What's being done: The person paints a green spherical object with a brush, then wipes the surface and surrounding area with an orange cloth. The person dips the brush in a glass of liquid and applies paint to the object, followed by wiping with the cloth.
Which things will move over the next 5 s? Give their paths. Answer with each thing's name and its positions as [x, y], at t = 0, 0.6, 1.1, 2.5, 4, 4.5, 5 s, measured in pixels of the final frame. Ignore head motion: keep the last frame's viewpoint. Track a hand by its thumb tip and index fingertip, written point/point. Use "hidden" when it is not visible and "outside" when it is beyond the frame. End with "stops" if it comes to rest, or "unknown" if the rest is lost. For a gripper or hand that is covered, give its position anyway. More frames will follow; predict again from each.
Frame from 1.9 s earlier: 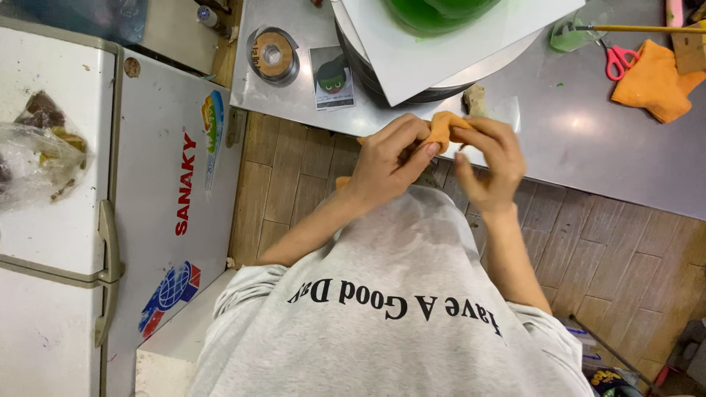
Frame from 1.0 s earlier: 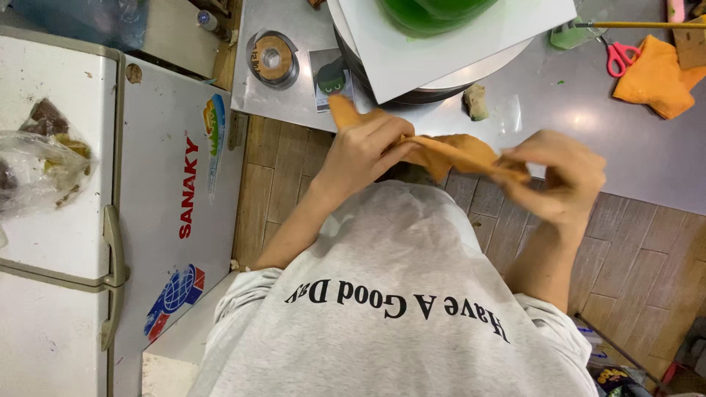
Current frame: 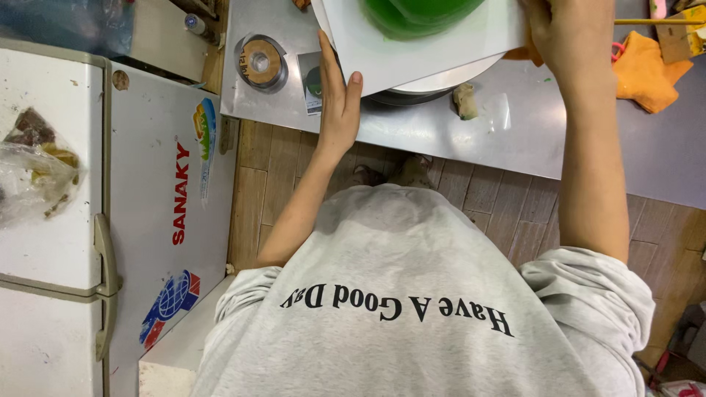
orange wiping cloth: [523, 51] [524, 73] [518, 72] [465, 91] [478, 113] [492, 80] [442, 103]
white square cake board: [417, 49] [420, 43] [418, 43] [419, 44] [429, 42] [421, 41] [424, 34]
green round cake: [419, 14] [423, 8] [425, 6] [435, 7] stops
round metal turntable: [415, 93] [417, 88] [417, 89] [387, 83] [393, 86] [406, 85] [401, 89]
left hand: [356, 73]/[321, 36] [351, 69]/[319, 31] [345, 65]/[317, 26] [438, 145]/[413, 86] [378, 104]/[362, 63] [368, 79]/[332, 31] [395, 114]/[363, 67]
right hand: [536, 1]/[536, 3] [535, 16]/outside [520, 13]/[493, 0] [462, 74]/[447, 50] [482, 89]/[467, 72] [502, 35]/[490, 24] [458, 73]/[439, 61]

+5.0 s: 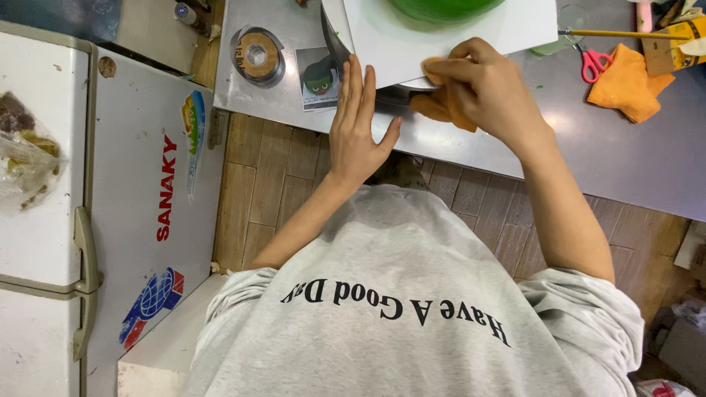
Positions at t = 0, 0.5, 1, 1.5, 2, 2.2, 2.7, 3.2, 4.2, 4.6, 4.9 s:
orange wiping cloth: [445, 106] [491, 38] [437, 102] [421, 122] [495, 77] [485, 89] [491, 89] [433, 109] [491, 152] [524, 158] [561, 176]
green round cake: [443, 9] [444, 5] [448, 2] outside [436, 2] [436, 2] [434, 3] outside [423, 4] stops
round metal turntable: [406, 90] [415, 92] [414, 94] [380, 74] [410, 86] [411, 90] [409, 90] [408, 95] [417, 84] stops
left hand: [397, 115]/[368, 67] [388, 111]/[363, 66] [405, 129]/[379, 80] [393, 128]/[378, 82] [378, 88]/[354, 36] [387, 102]/[357, 47] [380, 104]/[363, 51] [389, 113]/[370, 62] [459, 178]/[455, 132] [467, 176]/[464, 138] [487, 149]/[494, 144]
right hand: [461, 77]/[444, 65] [505, 46]/[489, 27] [462, 54]/[451, 35] [426, 98]/[419, 80] [510, 21]/[503, 6] [498, 37]/[482, 21] [522, 48]/[507, 28] [460, 58]/[447, 36] [531, 120]/[528, 91] [575, 148]/[588, 115] [624, 175]/[632, 146]

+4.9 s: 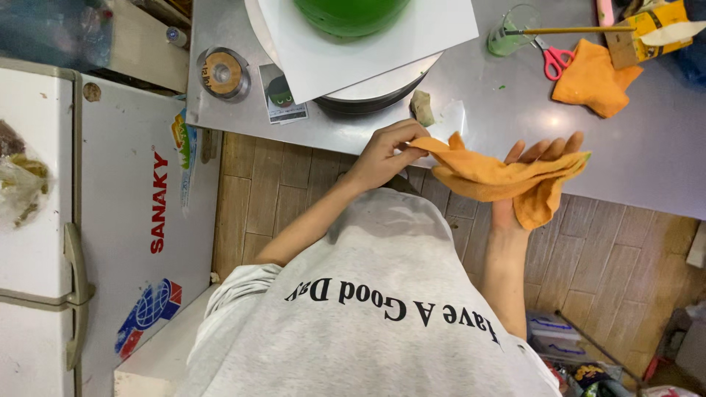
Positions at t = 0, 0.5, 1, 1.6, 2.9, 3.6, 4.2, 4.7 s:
orange wiping cloth: [502, 176] [499, 153] [465, 151] [456, 132] [459, 48] [461, 51] [452, 72] [446, 62]
white square cake board: [359, 51] [359, 51] [359, 51] [359, 51] [368, 47] [369, 46] [374, 45] [369, 50]
green round cake: [351, 14] [351, 14] [351, 14] [351, 14] [365, 10] [366, 10] [367, 13] [366, 17]
round metal turntable: [362, 98] [362, 98] [362, 98] [362, 98] [369, 92] [371, 91] [378, 92] [388, 90]
left hand: [425, 153]/[432, 147] [505, 155]/[492, 151] [460, 122]/[455, 120] [425, 97]/[424, 87] [302, 65]/[286, 46] [323, 77]/[290, 47] [336, 87]/[299, 60] [351, 107]/[326, 76]
right hand: [567, 173]/[574, 144] [481, 174]/[484, 139] [469, 135]/[479, 122] [473, 79]/[485, 73] outside outside [466, 46]/[446, 45] outside

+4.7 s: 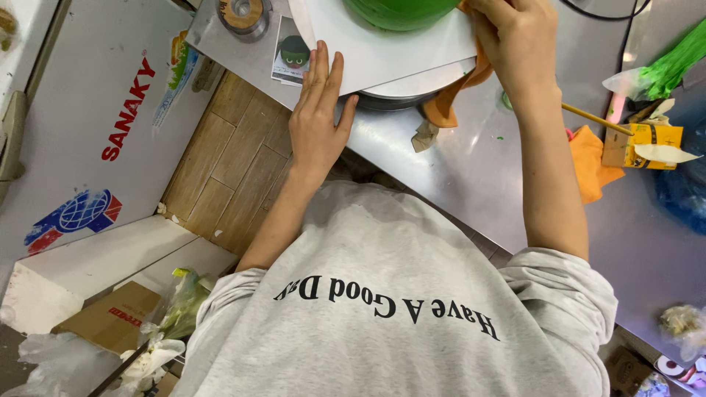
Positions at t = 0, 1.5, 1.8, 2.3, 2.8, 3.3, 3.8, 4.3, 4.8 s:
orange wiping cloth: [458, 90] [451, 99] [455, 102] [448, 117] [464, 133] [477, 109] [447, 109] [444, 106] [447, 103]
green round cake: [402, 12] [401, 28] [400, 27] [399, 22] [399, 3] [405, 2] stops
round metal turntable: [395, 94] [362, 89] [364, 89] [369, 90] [385, 94] stops
left hand: [353, 95]/[339, 53] [442, 174]/[431, 113] [456, 173]/[436, 106] [453, 171]/[443, 107] [355, 112]/[357, 86] [343, 89]/[327, 52] [338, 85]/[326, 49] [340, 86]/[327, 51] [358, 104]/[336, 63]
right hand: [483, 16]/[474, 2] [467, 46]/[454, 35] [461, 48]/[450, 33] [444, 50]/[433, 37] [500, 111]/[489, 100] [504, 63]/[502, 48] [460, 28]/[460, 21] [465, 29]/[454, 16] [460, 32]/[452, 24]

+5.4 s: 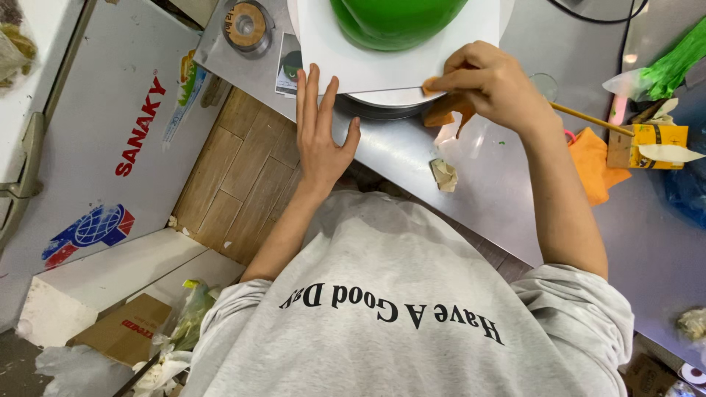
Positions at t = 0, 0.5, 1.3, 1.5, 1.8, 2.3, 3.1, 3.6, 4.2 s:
orange wiping cloth: [450, 110] [501, 118] [459, 184] [450, 149] [430, 154] [479, 102] [463, 97] [446, 103] [465, 83]
green round cake: [397, 20] [389, 38] [389, 38] [389, 38] [389, 38] [393, 43] [393, 41] stops
round metal turntable: [388, 104] [399, 116] [399, 116] [399, 116] [399, 116] [380, 104] [376, 104] [397, 108] [339, 90]
left hand: [355, 117]/[335, 79] [410, 132]/[402, 100] [481, 151]/[473, 144] [462, 134]/[452, 130] [428, 132]/[422, 130] [322, 61]/[301, 48] [326, 78]/[312, 60] [365, 118]/[363, 100] [372, 120]/[375, 104]
right hand: [460, 87]/[433, 81] [546, 76]/[551, 57] [500, 163]/[508, 139] [444, 156]/[469, 131] [427, 140]/[444, 125] [472, 52]/[484, 41] [480, 53]/[464, 40] [453, 54]/[449, 44] [469, 35]/[456, 20]

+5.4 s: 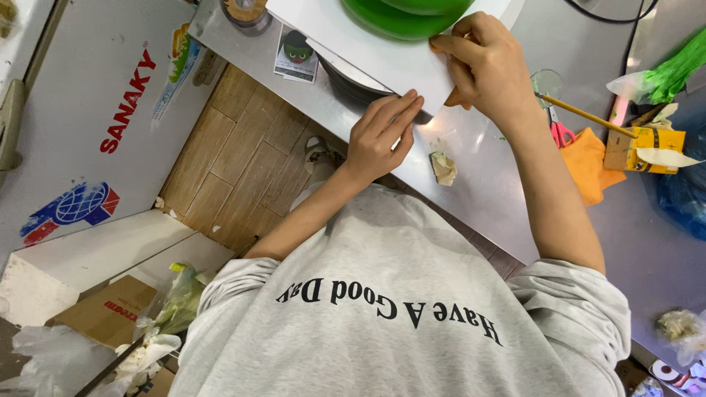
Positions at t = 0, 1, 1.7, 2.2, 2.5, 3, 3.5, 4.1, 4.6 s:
orange wiping cloth: [459, 99] [477, 81] [477, 82] [442, 106] [447, 103] [443, 118] [483, 107] [474, 101] [473, 87]
white square cake board: [395, 51] [400, 50] [402, 51] [406, 53] [408, 53] [405, 47] stops
green round cake: [406, 17] [412, 11] [417, 15] [417, 16] [418, 16] stops
round metal turntable: [362, 86] [401, 94] [407, 95] [416, 95] [346, 74] [366, 84] [399, 90] stops
left hand: [409, 122]/[421, 97] [342, 78]/[334, 61] [351, 86]/[345, 67] [370, 106]/[367, 83] [384, 118]/[384, 93] [427, 137]/[434, 111] [350, 84]/[354, 63] [351, 84]/[359, 64] [360, 90]/[364, 69]
right hand: [457, 57]/[440, 47] [496, 26]/[491, 13] [494, 42]/[475, 24] [472, 52]/[453, 37] [459, 61]/[442, 45] [444, 89]/[431, 71] [507, 45]/[507, 25] [489, 18]/outside [491, 28]/[480, 16]

